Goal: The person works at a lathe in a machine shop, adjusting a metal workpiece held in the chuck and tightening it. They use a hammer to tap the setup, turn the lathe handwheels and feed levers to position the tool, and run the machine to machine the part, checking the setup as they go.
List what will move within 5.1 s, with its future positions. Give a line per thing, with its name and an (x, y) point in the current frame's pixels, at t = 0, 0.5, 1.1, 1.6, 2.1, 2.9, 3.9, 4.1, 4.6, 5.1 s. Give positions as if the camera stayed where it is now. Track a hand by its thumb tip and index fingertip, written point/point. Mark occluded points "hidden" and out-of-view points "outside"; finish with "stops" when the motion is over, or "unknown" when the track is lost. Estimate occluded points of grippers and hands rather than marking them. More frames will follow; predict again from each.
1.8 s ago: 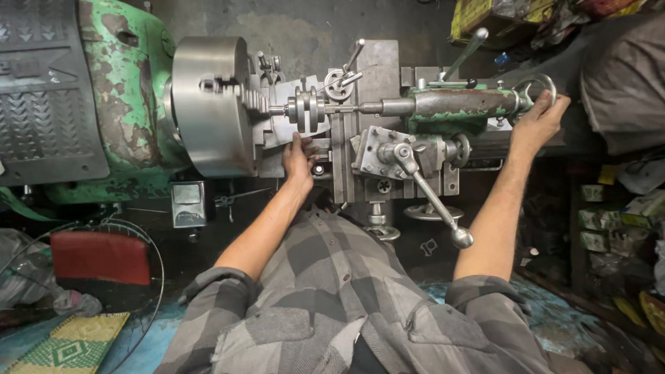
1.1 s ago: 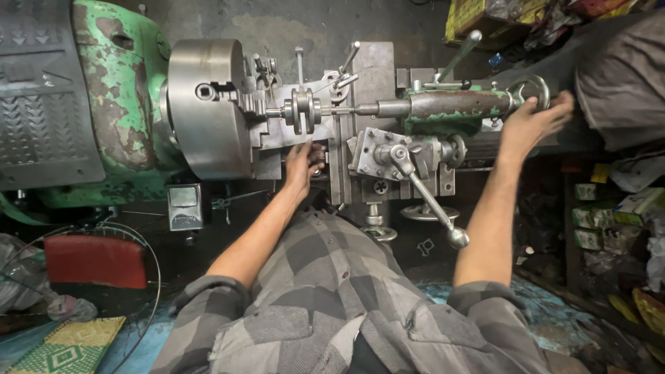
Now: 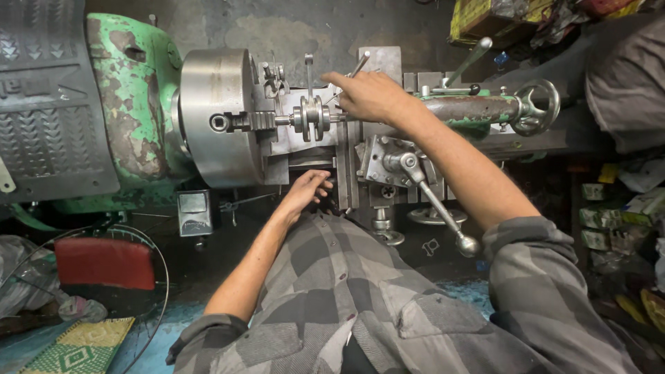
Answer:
small crankshaft with connecting rod: (311, 118) (311, 118) (325, 123) (327, 122) (321, 118) (326, 119) (311, 119) stops
left hand: (322, 175)/(328, 176) (344, 168)/(346, 162) (315, 107)/(318, 105) (314, 111)/(316, 106) (308, 105)/(322, 91) (317, 120)/(316, 113) (200, 218)/(181, 213) (184, 218)/(176, 228) (212, 225)/(181, 212) (226, 189)/(201, 170)
right hand: (344, 98)/(327, 77) (382, 86)/(377, 74) (377, 80)/(377, 79) (373, 76)/(374, 81) (384, 71)/(381, 61) (382, 74)/(379, 68) (523, 96)/(538, 83) (558, 110)/(566, 105) (561, 96)/(555, 92) (493, 91)/(498, 77)

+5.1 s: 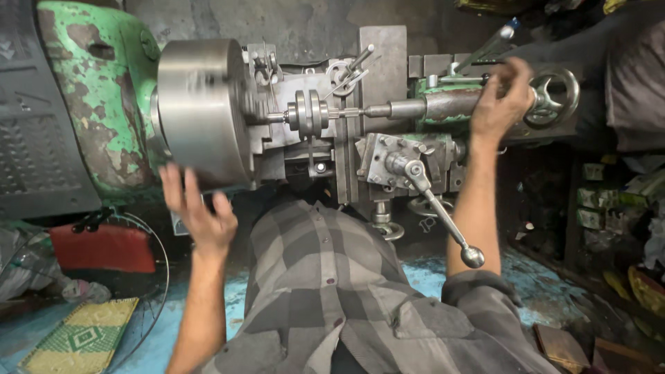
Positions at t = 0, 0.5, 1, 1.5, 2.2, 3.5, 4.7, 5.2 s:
round steel lathe chuck: (204, 114) (213, 114) (212, 112) (205, 115) (202, 113) (207, 117) (213, 128) (213, 128)
left hand: (218, 191)/(189, 174) (170, 46)/(186, 29) (164, 52)/(180, 35) (210, 192)/(181, 174) (169, 132)/(150, 143) (197, 175)/(203, 175) (303, 218)/(308, 203) (340, 232)/(347, 224)
right hand: (506, 78)/(513, 63) (494, 82)/(488, 82) (497, 84)/(490, 82) (497, 84)/(491, 82) (498, 86)/(490, 85) (499, 83)/(490, 81) (496, 173)/(492, 162) (449, 211)/(450, 204)

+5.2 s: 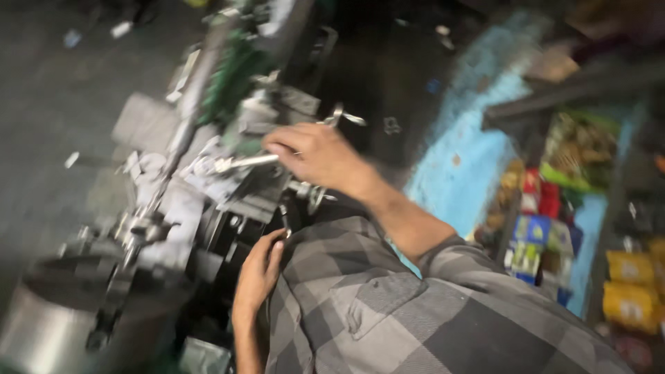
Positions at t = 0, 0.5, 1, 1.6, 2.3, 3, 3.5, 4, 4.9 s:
left hand: (280, 242)/(281, 230) (265, 142)/(265, 122) (283, 119)/(281, 121) (239, 152)/(245, 133) unknown
right hand: (271, 149)/(268, 144) (274, 134)/(271, 125) (284, 132)/(281, 119) (308, 187)/(296, 153) (499, 24)/(489, 20) outside outside outside outside

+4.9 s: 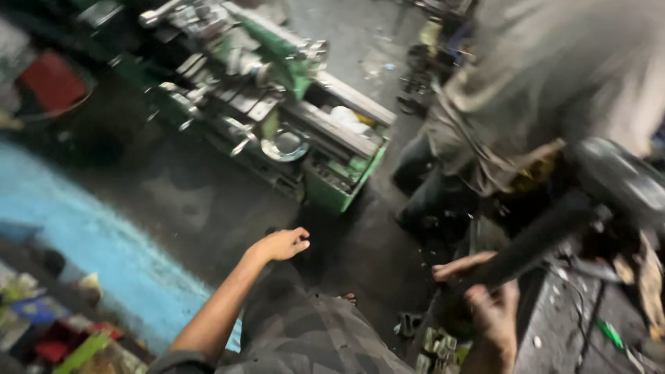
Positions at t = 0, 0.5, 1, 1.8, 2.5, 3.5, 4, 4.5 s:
sledge hammer with grey handle: (551, 231) (306, 134) (173, 65) (178, 62) (169, 51) (174, 4) outside outside
left hand: (306, 244)/(306, 235) (205, 201)/(211, 205) (156, 193)/(165, 198) outside outside outside stops
right hand: (470, 289)/(467, 275) (280, 147)/(286, 157) (172, 96)/(185, 85) (173, 78)/(181, 75) (158, 62)/(171, 66) (184, 0)/(184, 12) outside outside/(176, 2)

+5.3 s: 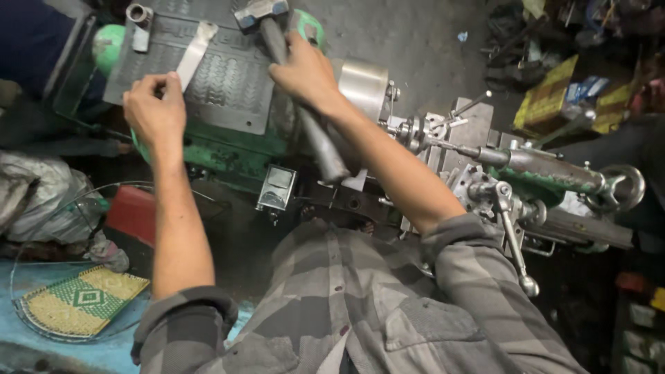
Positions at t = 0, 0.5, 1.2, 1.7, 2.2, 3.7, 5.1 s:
sledge hammer with grey handle: (291, 78) (261, 96) stops
flat metal strip: (193, 55) (199, 70) stops
round steel lathe chuck: (363, 93) (363, 93) (363, 93) (363, 93) (363, 93) (352, 102) (340, 110)
left hand: (171, 77)/(168, 83) (165, 92)/(162, 86) (279, 191)/(266, 178) (261, 188)/(248, 184) (280, 205)/(255, 181) (312, 141)/(303, 118) (310, 168)/(302, 164)
right hand: (280, 70)/(289, 40) (260, 98)/(258, 76) (639, 194)/(641, 191) (594, 162)/(610, 170) (626, 143)/(633, 142) (587, 177)/(586, 167) (591, 178)/(585, 172)

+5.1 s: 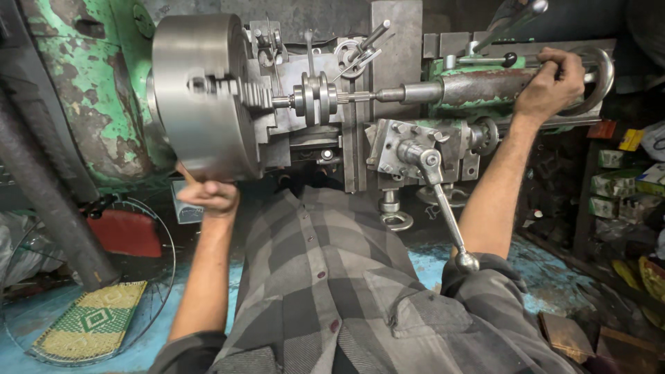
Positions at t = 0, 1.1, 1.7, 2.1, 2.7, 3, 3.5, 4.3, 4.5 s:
sledge hammer with grey handle: (44, 187) (44, 187) (44, 187) outside (391, 143) (432, 156) (426, 192) (523, 282) (531, 257)
flat metal strip: hidden hidden outside outside outside outside (149, 146) (303, 134) (303, 131)
round steel lathe chuck: (205, 99) (205, 101) (206, 116) stops
left hand: (216, 167)/(204, 166) (203, 175)/(196, 155) (117, 198)/(149, 181) (74, 252)/(81, 224) (207, 244)/(203, 217) outside (131, 192)/(126, 175) (284, 166)/(282, 154) (285, 166)/(283, 154)
right hand: (552, 64)/(545, 57) (553, 63)/(545, 55) (568, 117)/(579, 99) (354, 348)/(324, 335) (346, 198)/(340, 139) (388, 181)/(405, 138) (391, 194)/(416, 163) (564, 367)/(607, 360) outside

